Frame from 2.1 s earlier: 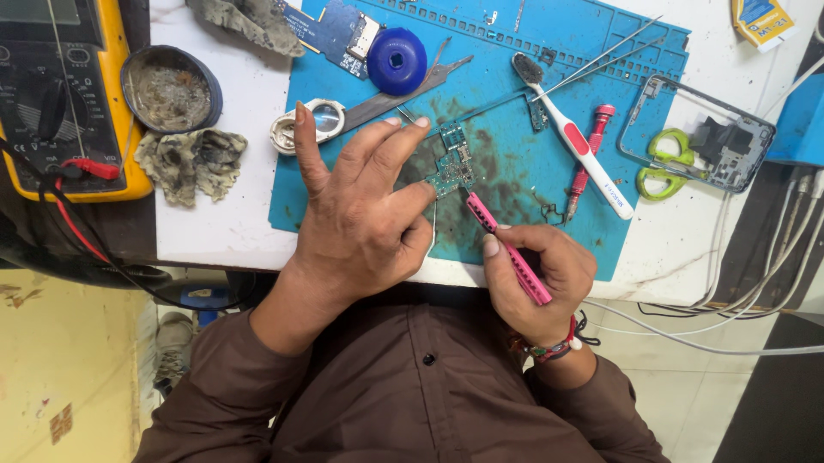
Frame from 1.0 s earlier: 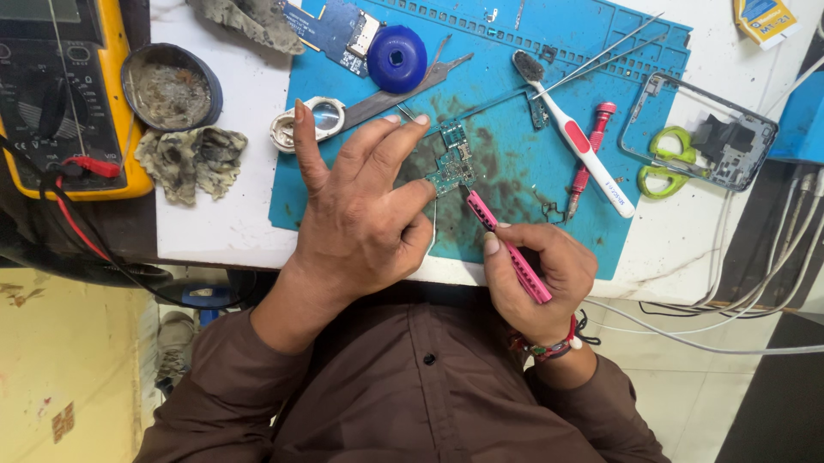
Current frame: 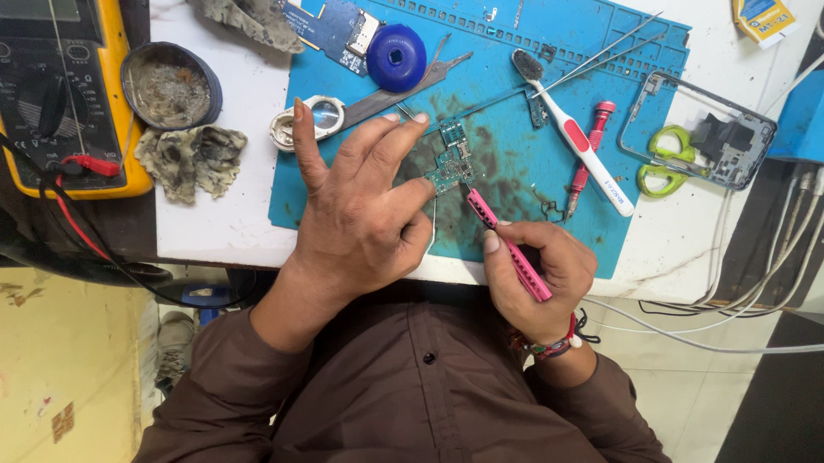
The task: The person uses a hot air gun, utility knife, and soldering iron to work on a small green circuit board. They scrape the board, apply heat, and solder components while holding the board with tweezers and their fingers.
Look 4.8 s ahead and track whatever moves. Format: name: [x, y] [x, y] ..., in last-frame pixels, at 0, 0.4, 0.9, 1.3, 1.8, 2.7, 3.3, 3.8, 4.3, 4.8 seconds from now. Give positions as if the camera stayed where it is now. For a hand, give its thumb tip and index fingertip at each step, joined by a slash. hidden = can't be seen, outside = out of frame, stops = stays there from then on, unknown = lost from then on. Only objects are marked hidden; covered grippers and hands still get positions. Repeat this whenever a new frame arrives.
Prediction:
pink utility knife: [509, 244] [509, 244] [506, 246] [507, 246] [535, 226] [571, 206] [560, 241] [549, 222] [537, 220] [535, 218]
small green circuit board: [452, 161] [452, 160] [452, 162] [453, 161] [456, 156] [466, 143] [469, 144] [468, 153] stops
left hand: [415, 199]/[421, 196] [422, 200]/[420, 196] [420, 199]/[421, 197] [423, 199]/[421, 198] [428, 189]/[425, 169] [420, 178]/[405, 165] [450, 186]/[440, 111] [462, 210]/[425, 153] [467, 213]/[428, 180] [466, 213]/[427, 180]
right hand: [493, 233]/[505, 230] [493, 232]/[505, 229] [492, 234]/[504, 232] [493, 235]/[504, 230] [511, 223]/[518, 199] [545, 212]/[566, 170] [539, 227]/[538, 212] [532, 207]/[545, 195] [522, 206]/[529, 193] [522, 206]/[529, 192]

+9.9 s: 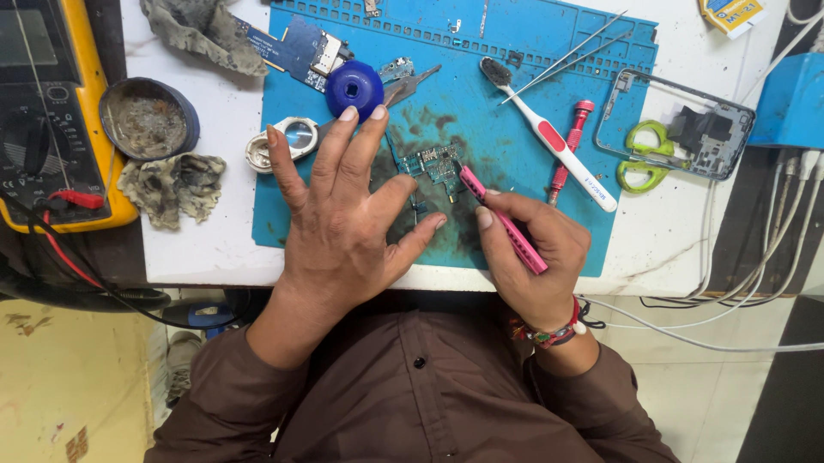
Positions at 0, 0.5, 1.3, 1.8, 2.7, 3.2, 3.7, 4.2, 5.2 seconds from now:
pink utility knife: [502, 220] [502, 220] [515, 225] [528, 210] [486, 159] stops
small green circuit board: [435, 165] [433, 164] [437, 168] [434, 164] [403, 154] stops
round blue solder wick spool: [354, 89] [354, 89] [354, 89] [354, 89] [354, 89] [354, 89] [354, 89] [359, 81] [384, 211]
dark-handled soldering iron: hidden hidden hidden hidden hidden [500, 218] [600, 216] [568, 210] [515, 247]
left hand: [439, 219]/[403, 190] [439, 218]/[403, 189] [421, 203]/[401, 185] [421, 204]/[388, 163] unknown
right hand: [487, 212]/[493, 196] [487, 212]/[494, 196] [502, 214]/[510, 202] [510, 208]/[527, 185] [495, 219]/[515, 199] [461, 242]/[513, 194] [576, 196]/[589, 168] [521, 206]/[548, 183] [489, 242]/[516, 204]

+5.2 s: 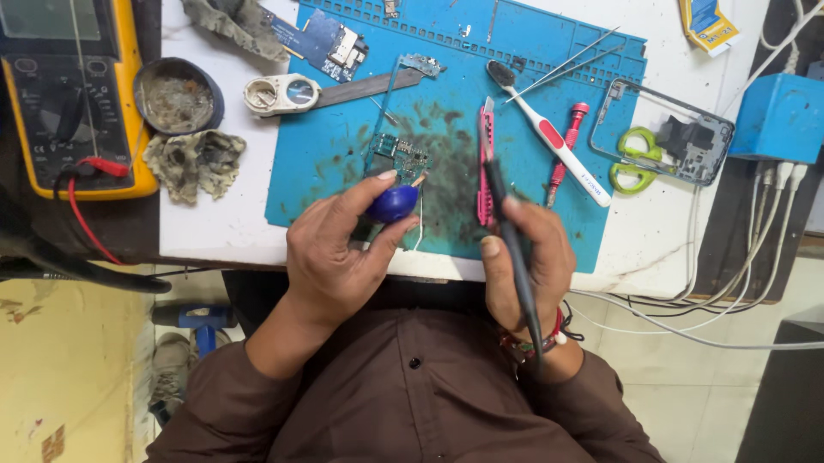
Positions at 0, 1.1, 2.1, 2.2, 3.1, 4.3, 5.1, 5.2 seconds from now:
round blue solder wick spool: [393, 203] [408, 215] [413, 216] [411, 216] [410, 215] [410, 218] [370, 203] [325, 174]
dark-handled soldering iron: [511, 244] [492, 266] [489, 267] [487, 266] [486, 266] [485, 268] [501, 263] [498, 258]
left hand: [414, 221]/[388, 176] [426, 233]/[404, 190] [434, 239]/[406, 192] [435, 238]/[406, 191] [431, 230]/[405, 193] [432, 233]/[407, 196] [399, 216]/[359, 174] [360, 193]/[313, 150]
right hand: [487, 240]/[513, 204] [465, 246]/[478, 238] [460, 248]/[473, 236] [460, 248]/[473, 235] [458, 249]/[470, 237] [458, 251]/[469, 239] [474, 243]/[485, 227] [472, 241]/[487, 227]

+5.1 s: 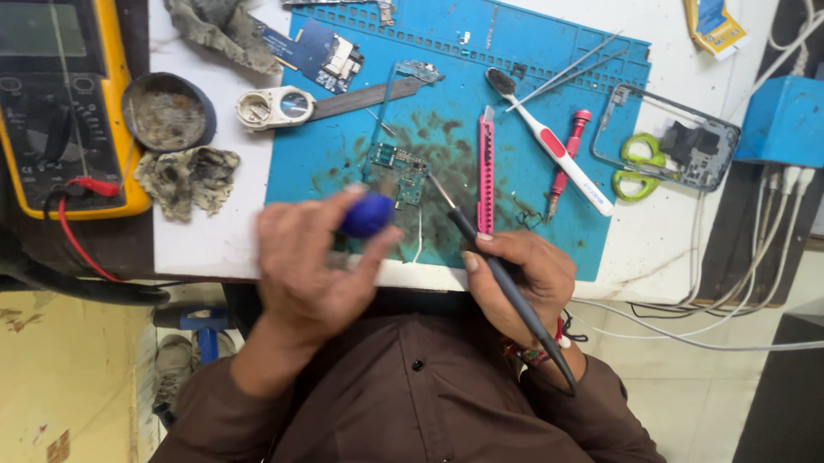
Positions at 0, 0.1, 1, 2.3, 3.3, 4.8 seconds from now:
round blue solder wick spool: [367, 215] [320, 185] [276, 164] stops
dark-handled soldering iron: [501, 275] [498, 269] [499, 273] [495, 274] [568, 286] [492, 277]
left hand: [397, 229]/[355, 187] [357, 206]/[307, 162] [406, 216]/[368, 168] stops
right hand: [474, 253]/[484, 238] [471, 251]/[486, 238] [468, 251]/[485, 239] [463, 251]/[481, 240] [548, 292]/[557, 275] [458, 247]/[469, 237]

